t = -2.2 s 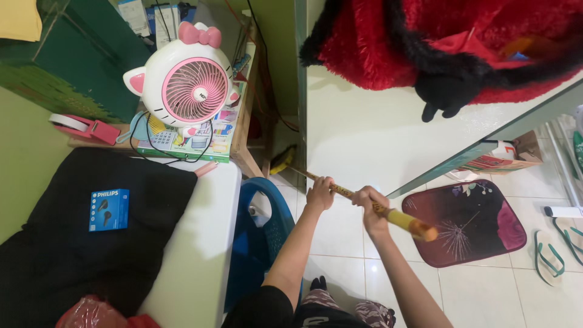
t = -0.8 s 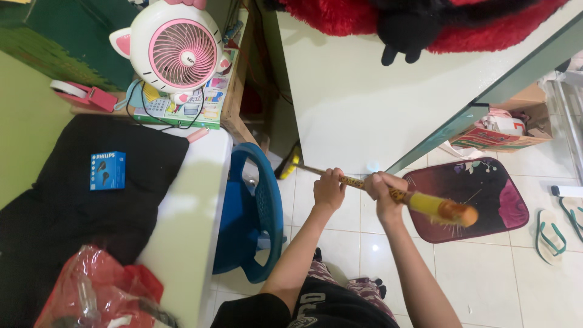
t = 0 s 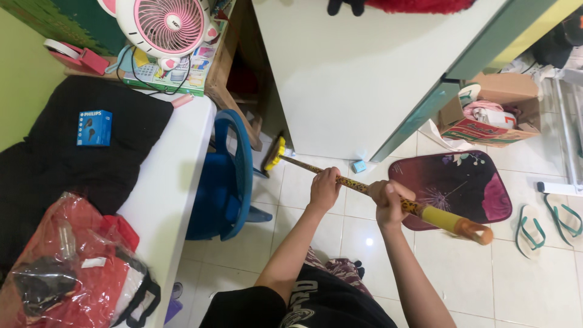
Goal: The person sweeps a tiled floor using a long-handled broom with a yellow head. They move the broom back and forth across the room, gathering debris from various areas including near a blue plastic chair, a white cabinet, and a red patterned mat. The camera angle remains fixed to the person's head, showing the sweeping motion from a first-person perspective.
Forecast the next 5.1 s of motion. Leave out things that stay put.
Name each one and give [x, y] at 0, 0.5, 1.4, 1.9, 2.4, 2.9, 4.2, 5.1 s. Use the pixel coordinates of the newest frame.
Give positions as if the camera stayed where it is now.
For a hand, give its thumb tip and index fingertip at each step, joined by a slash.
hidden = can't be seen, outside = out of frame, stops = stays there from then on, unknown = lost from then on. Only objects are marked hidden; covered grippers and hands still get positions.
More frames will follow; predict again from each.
long-handled broom with yellow head: [335, 179] [372, 207] [378, 219] [385, 228] [435, 252] [436, 266] [424, 294] outside
crumpled white-and-blue paper: hidden [299, 180] [338, 184] [338, 184] [397, 202] [397, 205] [407, 234] [420, 272]
left hand: [341, 183]/[338, 176] [381, 208]/[378, 201] [380, 221]/[377, 213] [385, 231]/[385, 223] [427, 254]/[429, 246] [426, 272]/[430, 262] [413, 301]/[421, 295] outside
right hand: [390, 186]/[391, 204] [456, 210]/[455, 230] [446, 235]/[445, 252] [464, 262]/[461, 278] [529, 319]/outside outside outside outside

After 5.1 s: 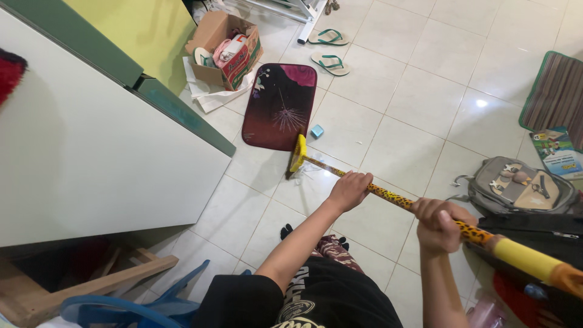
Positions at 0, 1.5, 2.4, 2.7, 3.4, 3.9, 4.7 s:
long-handled broom with yellow head: [360, 184] [408, 174] [397, 179] [396, 218] [358, 272] [313, 278] [302, 297]
crumpled white-and-blue paper: [312, 165] [340, 166] stops
left hand: [368, 190]/[368, 179] [424, 186]/[423, 174] [423, 192]/[436, 178] [434, 234]/[452, 221] [398, 281]/[386, 277] [331, 273]/[324, 266] [315, 292]/[300, 282]
right hand: [443, 215]/[442, 228] [455, 166]/[456, 187] [406, 211]/[420, 196] [361, 220]/[393, 216] [354, 257]/[356, 261] [314, 271]/[311, 277] [302, 292]/[301, 295]

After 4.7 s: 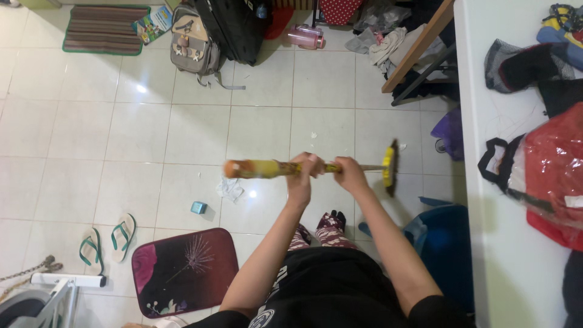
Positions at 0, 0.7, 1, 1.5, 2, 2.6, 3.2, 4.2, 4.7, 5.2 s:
long-handled broom with yellow head: [333, 168] [333, 162] [342, 157] [336, 173] [309, 160] [321, 159] [337, 149] [353, 157] [287, 143] [325, 116]
small white paper scrap: [403, 147] [403, 147] [403, 147] [403, 147] [332, 141] [327, 134] stops
left hand: [314, 157]/[314, 173] [325, 152]/[326, 168] [297, 147]/[299, 155] [292, 171]/[297, 189] [251, 180]/[265, 185] [304, 157]/[296, 178] [303, 138]/[293, 157] [332, 147]/[324, 154] [272, 145]/[259, 157] [288, 110]/[286, 122]
right hand: [336, 170]/[339, 170] [325, 161]/[330, 165] [338, 156]/[343, 158] [333, 174]/[337, 175] [301, 155]/[312, 165] [312, 159]/[321, 163] [334, 150]/[341, 157] [348, 160]/[355, 166] [280, 145]/[293, 151] [326, 125]/[332, 128]

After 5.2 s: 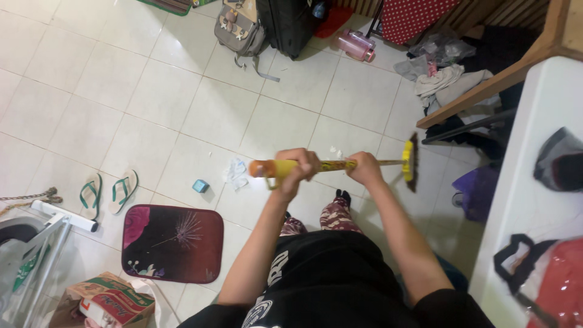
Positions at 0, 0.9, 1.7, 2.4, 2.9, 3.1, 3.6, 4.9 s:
long-handled broom with yellow head: [346, 164] [390, 129] [345, 135] [331, 140] [336, 137] [334, 144] [281, 157] [247, 175]
small white paper scrap: [339, 153] [339, 153] [339, 153] [339, 153] [339, 153] [337, 153] [332, 152] [277, 139]
left hand: [307, 165]/[302, 174] [377, 123]/[366, 139] [346, 151]/[335, 168] [344, 149]/[336, 162] [319, 158]/[316, 171] [328, 158]/[321, 170] [264, 190]/[255, 203] [129, 225]/[172, 214]
right hand: [346, 163]/[351, 168] [372, 132]/[380, 139] [327, 136]/[338, 140] [317, 143]/[328, 142] [327, 135]/[337, 138] [328, 141]/[337, 143] [275, 151]/[288, 155] [258, 166]/[269, 172]

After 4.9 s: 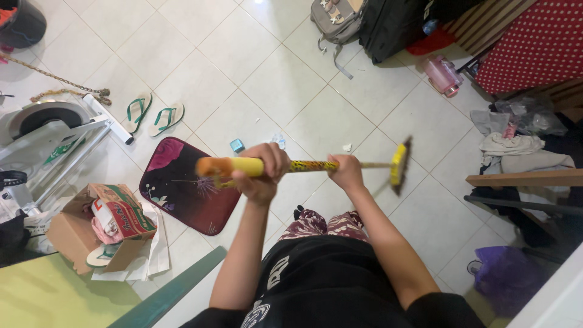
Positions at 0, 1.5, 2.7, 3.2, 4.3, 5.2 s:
long-handled broom with yellow head: [330, 165] [364, 138] [383, 83] [383, 90] [389, 95] [405, 118]
left hand: [241, 172]/[267, 176] [314, 130]/[342, 149] [344, 115]/[374, 106] [379, 93]/[397, 105] [419, 86]/[422, 113] [411, 106]/[407, 135]
right hand: [328, 157]/[334, 167] [347, 143]/[356, 148] [354, 102]/[366, 105] [353, 109]/[365, 108] [354, 115]/[363, 115] [374, 129]/[379, 133]

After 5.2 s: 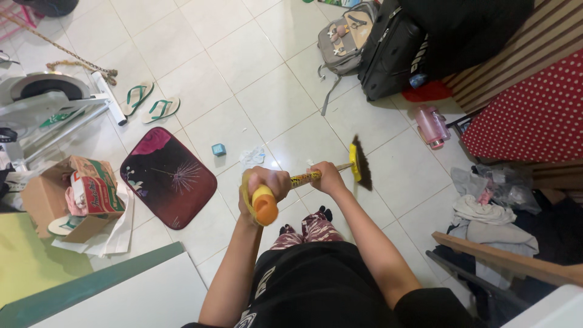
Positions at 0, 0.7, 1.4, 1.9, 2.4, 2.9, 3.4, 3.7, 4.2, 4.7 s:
long-handled broom with yellow head: [313, 176] [312, 192] [302, 206] [304, 216] [369, 230] [393, 231] [414, 222] [383, 218] [350, 167] [288, 157]
left hand: [257, 181]/[270, 202] [239, 215]/[270, 190] [178, 267]/[253, 222] [198, 263]/[247, 254] [273, 228]/[315, 239] [342, 301]/[368, 277] [369, 251]/[393, 256] [356, 299]/[375, 274] [276, 215]/[320, 203] [219, 220]/[265, 197]
right hand: [308, 173]/[313, 178] [317, 188]/[321, 192] [315, 196]/[315, 197] [310, 198]/[314, 205] [367, 223]/[368, 227] [365, 209]/[374, 218] [391, 211]/[400, 217] [356, 202]/[366, 208] [342, 164]/[352, 167] [284, 162]/[294, 159]

